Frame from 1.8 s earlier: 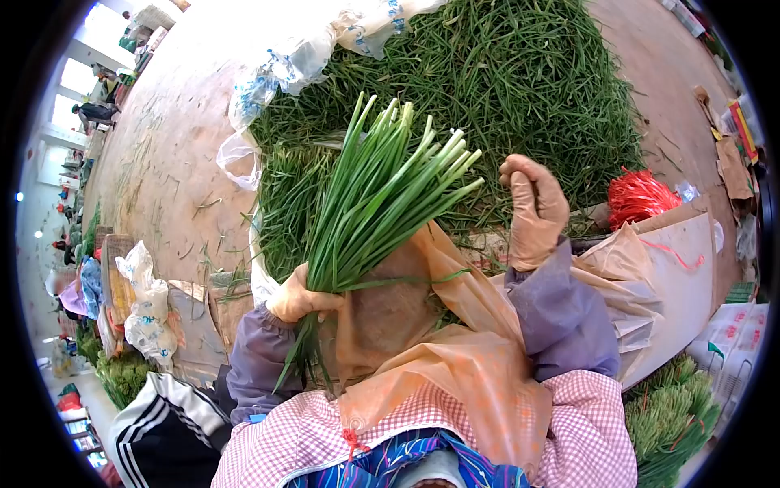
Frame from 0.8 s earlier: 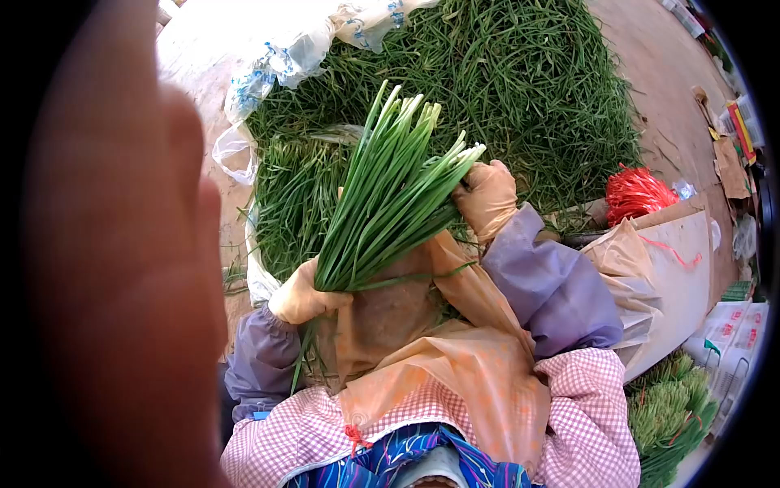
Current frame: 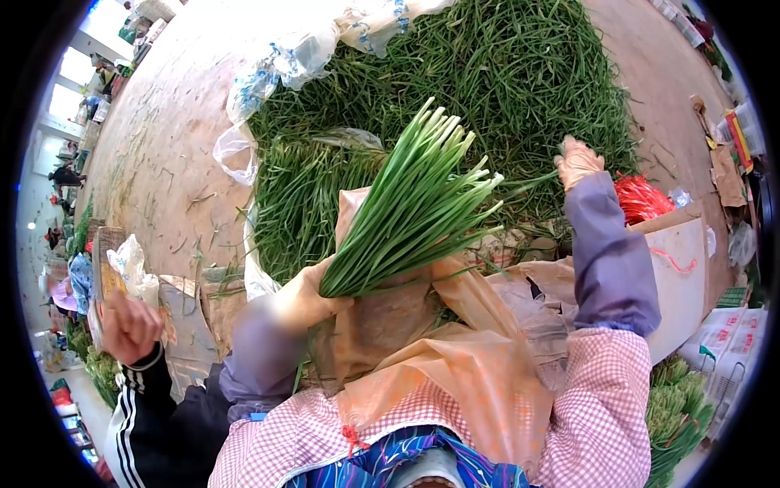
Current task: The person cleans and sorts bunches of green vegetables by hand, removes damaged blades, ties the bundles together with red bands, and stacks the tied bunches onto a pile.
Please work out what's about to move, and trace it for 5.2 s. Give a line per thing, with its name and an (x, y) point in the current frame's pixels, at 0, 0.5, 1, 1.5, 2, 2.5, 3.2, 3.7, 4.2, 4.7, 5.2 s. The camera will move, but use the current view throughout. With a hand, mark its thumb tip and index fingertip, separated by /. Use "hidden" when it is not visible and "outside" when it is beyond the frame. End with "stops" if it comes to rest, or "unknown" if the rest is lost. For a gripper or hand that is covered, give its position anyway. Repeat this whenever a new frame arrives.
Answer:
bunch of green chives: (402, 213) (405, 224) (406, 223) (402, 223) (398, 224) (410, 216) (466, 289) (487, 293) (472, 294) (474, 293) (464, 293)
left hand: (356, 302)/(359, 268) (353, 303)/(358, 266) (355, 310)/(359, 268) (353, 310)/(360, 274) (358, 310)/(360, 277) (360, 301)/(357, 255) (378, 366)/(397, 299) (481, 284)/(503, 256) (473, 273)/(493, 267) (482, 282)/(490, 264) (469, 278)/(491, 263)
right hand: (556, 151)/(563, 138) (452, 202)/(442, 187) (533, 150)/(529, 148) (478, 272)/(472, 234) (533, 232)/(538, 229) (481, 223)/(453, 233) (522, 203)/(470, 191) (563, 205)/(503, 197) (606, 204)/(563, 184) (579, 263)/(534, 235) (542, 251)/(518, 219)

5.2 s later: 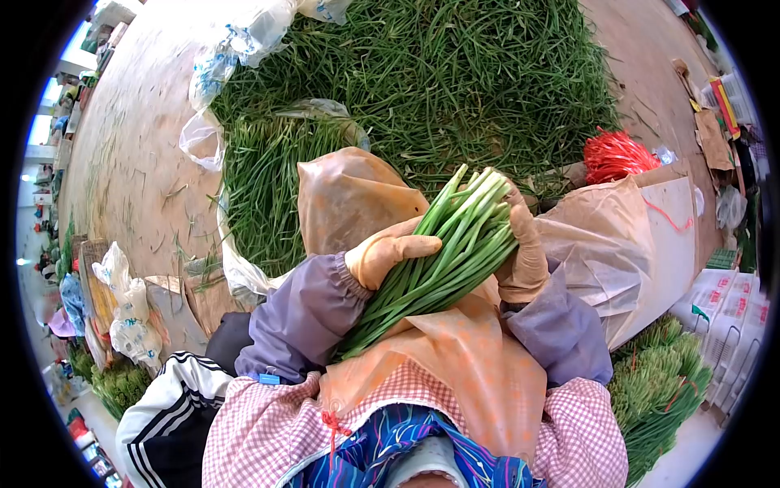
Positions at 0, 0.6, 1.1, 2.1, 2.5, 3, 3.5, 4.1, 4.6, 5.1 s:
bunch of green chives: (436, 259) (415, 270) (523, 209) (549, 191) (539, 197) (536, 200) (543, 187) (552, 205) (502, 172) (677, 242)
left hand: (438, 242)/(464, 223) (454, 251)/(462, 241) (429, 291)/(462, 262) (513, 199)/(495, 194) (474, 143)/(474, 148) (498, 201)/(483, 206) (443, 260)/(455, 245) (585, 158)/(569, 59) (544, 156)/(533, 109) (624, 195)/(605, 128)
right hand: (519, 207)/(490, 174) (480, 183)/(468, 141) (630, 101)/(625, 87) (646, 128)/(644, 120) (639, 135)/(637, 130) (624, 135)/(624, 132) (663, 144)/(657, 141) (622, 115)/(625, 97) (562, 163)/(625, 77) (673, 258)/(674, 231)

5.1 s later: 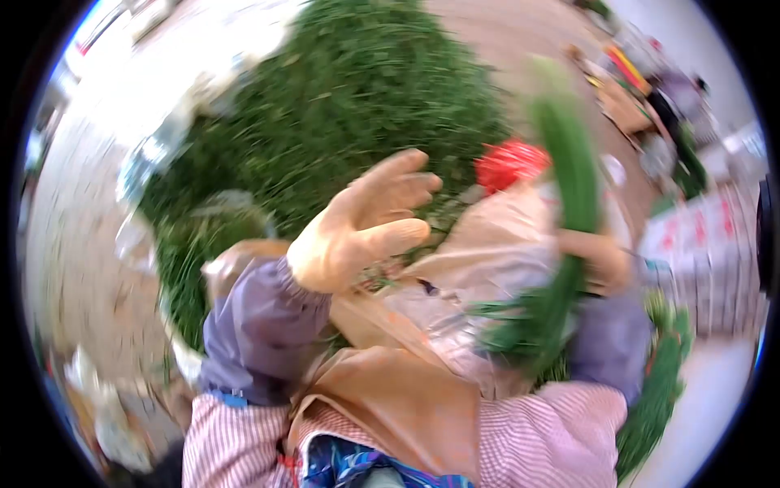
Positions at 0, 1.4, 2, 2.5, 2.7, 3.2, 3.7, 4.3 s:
bunch of green chives: (570, 226) (578, 193) stops
left hand: (421, 225)/(418, 163) (255, 258)/(222, 241) (247, 258)/(220, 241) (244, 260)/(227, 244) (235, 258)/(219, 245) (214, 265)/(203, 248) (209, 260)/(208, 246) (208, 254)/(198, 248)
right hand: (560, 246)/(556, 219) (274, 294)/(272, 285) (282, 279)/(282, 275) (278, 278)/(279, 273) (274, 274)/(275, 270) (242, 267)/(252, 247) (234, 255)/(249, 244) (253, 254)/(255, 249)

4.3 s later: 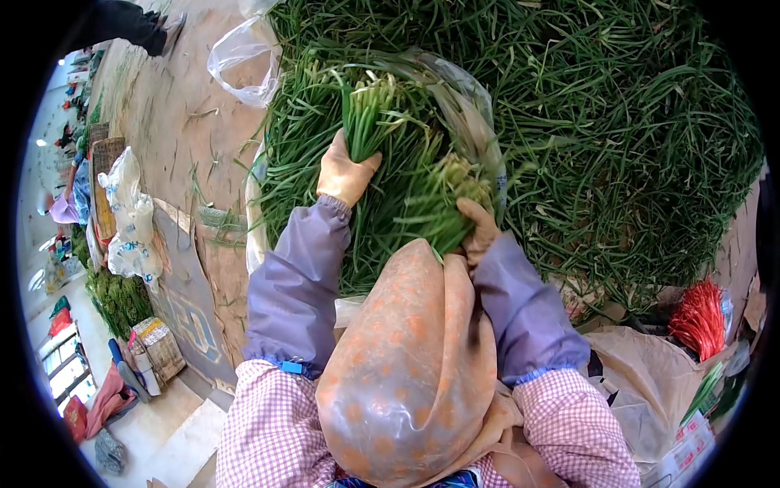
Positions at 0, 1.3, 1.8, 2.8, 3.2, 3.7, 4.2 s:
bunch of green chives: (420, 183) (446, 245) (449, 260) hidden (527, 484) outside (579, 470)
left hand: (379, 154)/(362, 130) (445, 280)/(458, 232) (463, 220)/(472, 213) unknown
right hand: (458, 204)/(456, 183) (419, 262)/(454, 204) (440, 257)/(457, 221) unknown

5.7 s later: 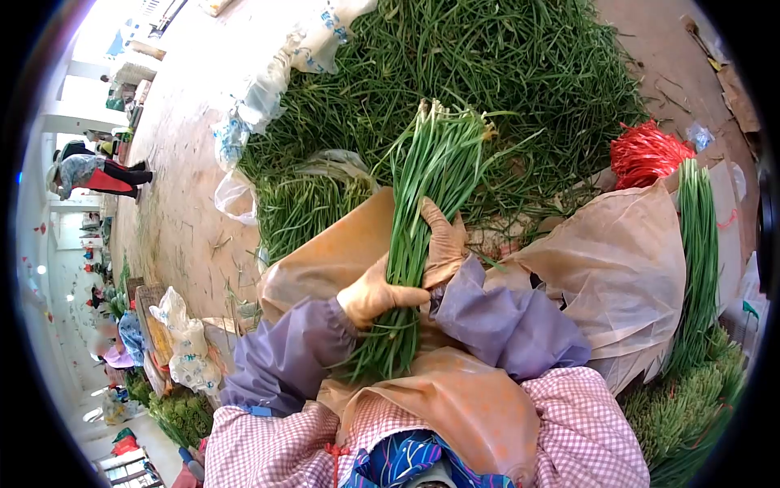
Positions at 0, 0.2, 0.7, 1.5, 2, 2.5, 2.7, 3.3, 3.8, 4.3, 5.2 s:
bunch of green chives: (420, 220) (408, 220) (367, 189) (311, 277) (299, 299) (310, 277) (322, 285) (320, 283) (336, 277) (332, 273) (328, 273)
left hand: (429, 297)/(432, 256) (413, 296)/(412, 266) (333, 251)/(313, 186) (295, 358)/(293, 307) (300, 368)/(290, 309) (296, 363)/(302, 318) (297, 364)/(308, 328) (296, 362)/(309, 322) (299, 363)/(315, 325) (298, 359)/(318, 333) (300, 360)/(315, 336)
right hand: (424, 200)/(430, 189) (413, 202)/(413, 185) (386, 176)/(358, 168) (423, 153)/(431, 140) (339, 219)/(330, 201) (361, 193)/(343, 180) (461, 103)/(458, 101) (369, 219)/(358, 210) (416, 175)/(408, 180) (417, 223)/(417, 229) (440, 203)/(436, 209)

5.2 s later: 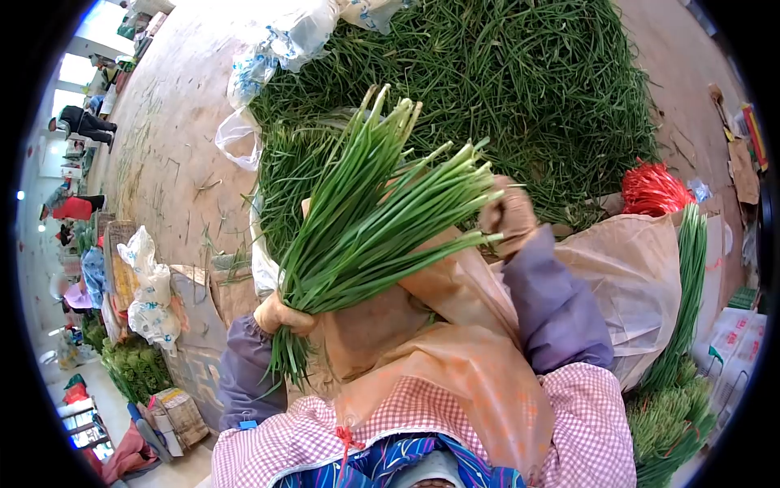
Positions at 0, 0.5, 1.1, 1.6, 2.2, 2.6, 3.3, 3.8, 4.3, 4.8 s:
bunch of green chives: (366, 226) (371, 227) (374, 246) (378, 251) (377, 285) (394, 267) (386, 273) (406, 280) (409, 278) (413, 275)
left hand: (315, 322)/(333, 296) (313, 325)/(334, 277) (314, 323)/(332, 268) (313, 310)/(329, 257) (318, 319)/(338, 259) (326, 313)/(332, 247) (322, 324)/(329, 258) (327, 327)/(351, 273) (331, 323)/(350, 275) (337, 326)/(351, 275)
right hand: (495, 180)/(487, 185) (486, 152)/(487, 156) (426, 187)/(420, 185) (456, 174)/(452, 138) (405, 243)/(404, 235) (521, 119)/(510, 130) (481, 188)/(476, 191) (474, 207)/(465, 203) (558, 155)/(547, 159) (549, 180)/(542, 180)

